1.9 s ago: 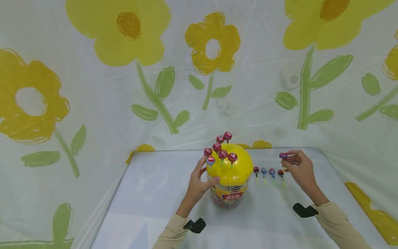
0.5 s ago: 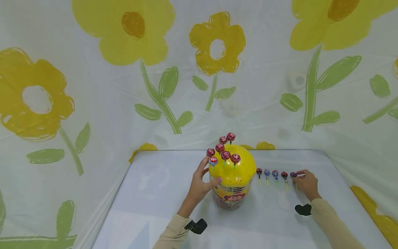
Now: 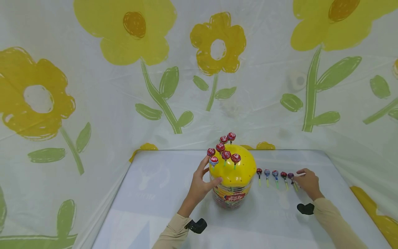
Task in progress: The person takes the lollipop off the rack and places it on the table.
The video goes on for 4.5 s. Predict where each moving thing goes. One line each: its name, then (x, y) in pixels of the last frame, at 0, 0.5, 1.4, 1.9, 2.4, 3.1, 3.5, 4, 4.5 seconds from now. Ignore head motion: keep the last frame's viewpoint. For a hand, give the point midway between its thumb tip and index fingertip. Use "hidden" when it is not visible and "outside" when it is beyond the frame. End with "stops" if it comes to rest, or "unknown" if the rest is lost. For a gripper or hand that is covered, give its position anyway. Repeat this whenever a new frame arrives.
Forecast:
red lollipop with green stick: (236, 158) (236, 158) (236, 158) (236, 158) (236, 159) (242, 153) (251, 151) (263, 152) (274, 155)
right hand: (297, 177) (288, 165) (265, 153) (246, 160) (235, 161) (242, 156) (252, 154) (263, 155) (274, 159)

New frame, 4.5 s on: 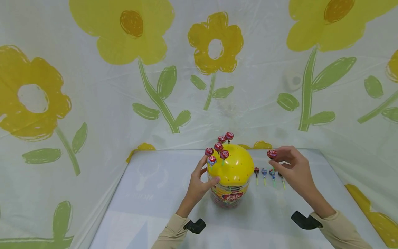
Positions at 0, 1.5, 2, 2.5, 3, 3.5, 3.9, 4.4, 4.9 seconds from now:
red lollipop with green stick: (272, 154) (297, 170) (297, 177) stops
right hand: (271, 158) (297, 172) (299, 180) (300, 179) (304, 174) (297, 161) (286, 150) (269, 145) (250, 142)

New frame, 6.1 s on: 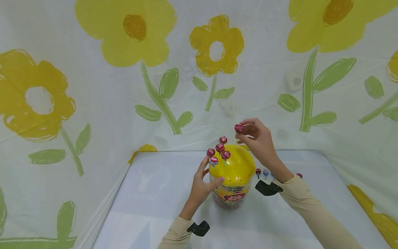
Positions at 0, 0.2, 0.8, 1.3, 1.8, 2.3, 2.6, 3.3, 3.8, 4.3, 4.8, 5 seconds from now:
red lollipop with yellow stick: (239, 129) (244, 132) (259, 146) (263, 159) (264, 171) (262, 180) (262, 184) (259, 190) stops
right hand: (237, 130) (243, 134) (258, 148) (262, 161) (262, 173) (261, 182) (261, 186) (259, 194) (264, 188) (269, 168) (266, 160) (264, 159)

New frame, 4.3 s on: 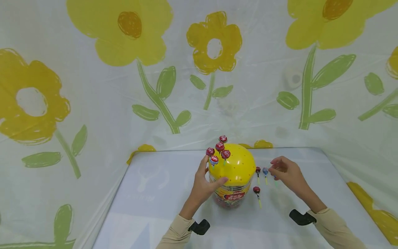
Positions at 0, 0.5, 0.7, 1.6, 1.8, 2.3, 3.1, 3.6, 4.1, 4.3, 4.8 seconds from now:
red lollipop with green stick: (225, 154) (225, 154) (225, 154) (225, 154) (225, 154) (225, 155) (236, 147) (248, 149) (257, 154) (261, 159) (267, 170)
right hand: (269, 167) (266, 159) (264, 158) (234, 158) (226, 158) (223, 156) (234, 149) (247, 151) (256, 158) (260, 162) (265, 173)

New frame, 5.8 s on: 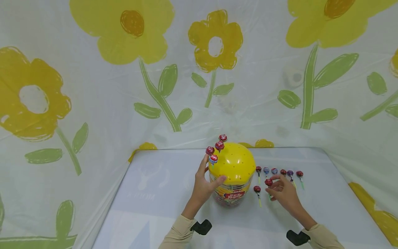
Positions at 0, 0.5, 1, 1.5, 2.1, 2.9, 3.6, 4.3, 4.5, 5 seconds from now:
right hand: (267, 185) (268, 190) (268, 189) (270, 186) (271, 161) (264, 151) (248, 142) (229, 137) (224, 137) (223, 133)

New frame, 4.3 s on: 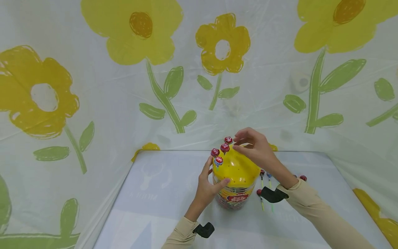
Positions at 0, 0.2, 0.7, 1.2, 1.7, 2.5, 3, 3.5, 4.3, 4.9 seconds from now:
red and green lollipop: (228, 140) (229, 141) (230, 138) (239, 132) (252, 138) (268, 153) (274, 164) (279, 172) (284, 183) (284, 192)
right hand: (234, 142) (229, 143) (228, 138) (237, 133) (250, 140) (266, 156) (272, 167) (278, 173) (282, 183) (282, 193)

